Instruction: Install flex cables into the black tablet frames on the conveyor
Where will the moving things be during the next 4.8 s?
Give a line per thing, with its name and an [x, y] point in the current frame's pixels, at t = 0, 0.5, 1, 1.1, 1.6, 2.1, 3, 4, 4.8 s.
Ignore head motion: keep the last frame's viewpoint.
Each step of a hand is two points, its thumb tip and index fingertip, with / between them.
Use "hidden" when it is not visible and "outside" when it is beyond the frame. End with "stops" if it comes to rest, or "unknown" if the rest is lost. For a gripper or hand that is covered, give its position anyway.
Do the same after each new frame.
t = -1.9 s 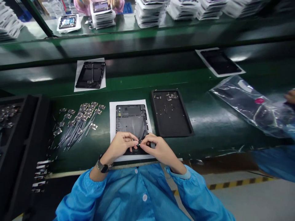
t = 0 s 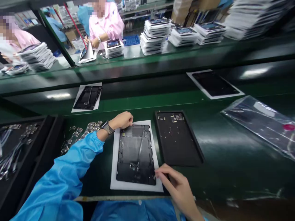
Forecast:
black tablet frame on white sheet: [136, 153] [131, 94] [126, 94] stops
flex cable with small circuit board: [140, 152] [134, 97] [128, 93] stops
flex cable with small circuit board: hidden hidden hidden hidden hidden [90, 148] [97, 174] [111, 171] [104, 170]
left hand: [131, 123]/[130, 125] [129, 78]/[130, 78] [105, 103]/[104, 103] [90, 126]/[91, 124] [97, 149]/[95, 148] [68, 173]/[74, 165] [72, 174]/[81, 169] [84, 156]/[88, 156] [90, 158]/[91, 160]

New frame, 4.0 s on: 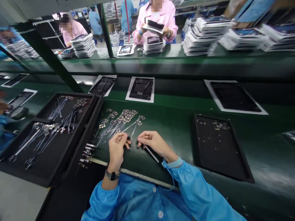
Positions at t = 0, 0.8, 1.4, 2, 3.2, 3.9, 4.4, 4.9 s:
flex cable with small circuit board: [150, 153] [147, 150] [147, 149] [148, 149] [146, 146] [138, 150] [147, 143] [140, 131]
left hand: [128, 133]/[127, 135] [134, 136]/[133, 138] [134, 139]/[133, 140] [135, 140]/[134, 141] [138, 146]/[137, 148] [138, 130]/[136, 132] [148, 125]/[148, 126] [136, 114]/[134, 115]
right hand: [136, 138]/[137, 140] [136, 139]/[139, 140] [137, 140]/[138, 141] [137, 141]/[138, 142] [142, 146]/[143, 149] [201, 104]/[197, 106] unknown

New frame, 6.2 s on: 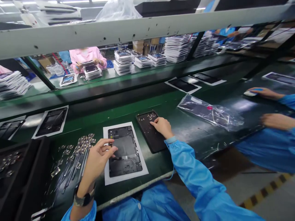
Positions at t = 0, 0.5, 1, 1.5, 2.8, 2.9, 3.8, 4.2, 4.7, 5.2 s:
flex cable with small circuit board: [111, 157] [109, 161] [110, 161] [112, 161] [114, 165] [114, 163] [115, 163] [115, 163] [116, 163] [108, 143]
left hand: [116, 145]/[114, 141] [110, 146]/[107, 147] [115, 142]/[113, 143] [117, 139]/[116, 142] [123, 143]/[124, 145] [122, 142]/[123, 143] [123, 145]/[123, 145] [124, 146]/[123, 145] [125, 146]/[123, 145] [99, 139]/[97, 139]
right hand: [152, 123]/[154, 124] [151, 120]/[152, 122] [142, 131]/[142, 130] [138, 133]/[138, 133] [125, 142]/[125, 145] [125, 143]/[125, 145] [125, 147]/[126, 149] [125, 148]/[126, 149] [124, 148]/[125, 149] [131, 158]/[131, 158]

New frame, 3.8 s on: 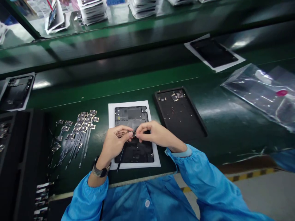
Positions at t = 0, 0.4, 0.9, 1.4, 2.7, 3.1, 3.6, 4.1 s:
flex cable with small circuit board: [122, 155] [122, 154] [123, 155] [114, 135] [137, 135] [140, 137] [140, 139] [141, 141]
left hand: [133, 133]/[133, 132] [134, 134]/[133, 132] [136, 134]/[133, 132] [99, 129]/[97, 126] [135, 155]/[141, 154] [134, 155]/[139, 156] [136, 155]/[134, 149] [138, 159]/[135, 154]
right hand: [136, 136]/[137, 138] [135, 136]/[136, 138] [134, 137]/[135, 137] [140, 146]/[141, 146] [140, 151]/[140, 156] [140, 153]/[139, 155] [139, 156]/[140, 160] [140, 158]/[143, 162]

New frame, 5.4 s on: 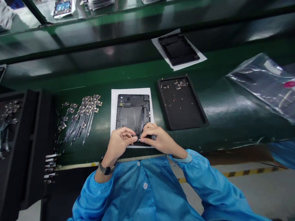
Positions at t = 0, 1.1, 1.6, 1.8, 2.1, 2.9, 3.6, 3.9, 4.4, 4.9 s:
black tablet frame on white sheet: [133, 119] [132, 122] [116, 81] [104, 70] [93, 68] stops
black tablet frame on white sheet: [178, 50] [178, 50] [178, 50] [178, 50] [178, 50] [154, 49] [129, 123] stops
flex cable with small circuit board: [142, 122] [127, 125] [113, 86] [103, 77] [99, 75] [88, 71] stops
left hand: [138, 138]/[135, 135] [124, 96]/[124, 93] [111, 47]/[111, 51] [97, 35]/[99, 39] [122, 44]/[122, 47] [145, 67]/[150, 69] [115, 149]/[119, 145] [91, 141]/[93, 139] [92, 112]/[91, 112] [95, 113]/[92, 112]
right hand: [138, 139]/[140, 142] [156, 121]/[152, 123] [173, 108]/[168, 110] [174, 108]/[169, 109] unknown

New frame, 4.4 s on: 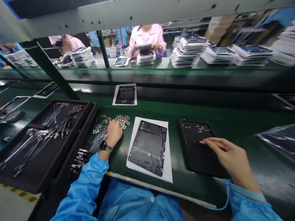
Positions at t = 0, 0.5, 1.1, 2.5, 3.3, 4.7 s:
flex cable with small circuit board: hidden [119, 128] [125, 147] [138, 153] [140, 156] [149, 128]
left hand: [122, 127]/[120, 126] [123, 128]/[122, 126] [133, 132]/[131, 130] [151, 139]/[150, 137] [153, 142]/[151, 141] [142, 127]/[138, 125]
right hand: [205, 141]/[206, 140] [200, 145]/[201, 147] [165, 140]/[165, 143] [156, 145]/[156, 147] [155, 146]/[155, 147] [157, 155]/[156, 156]

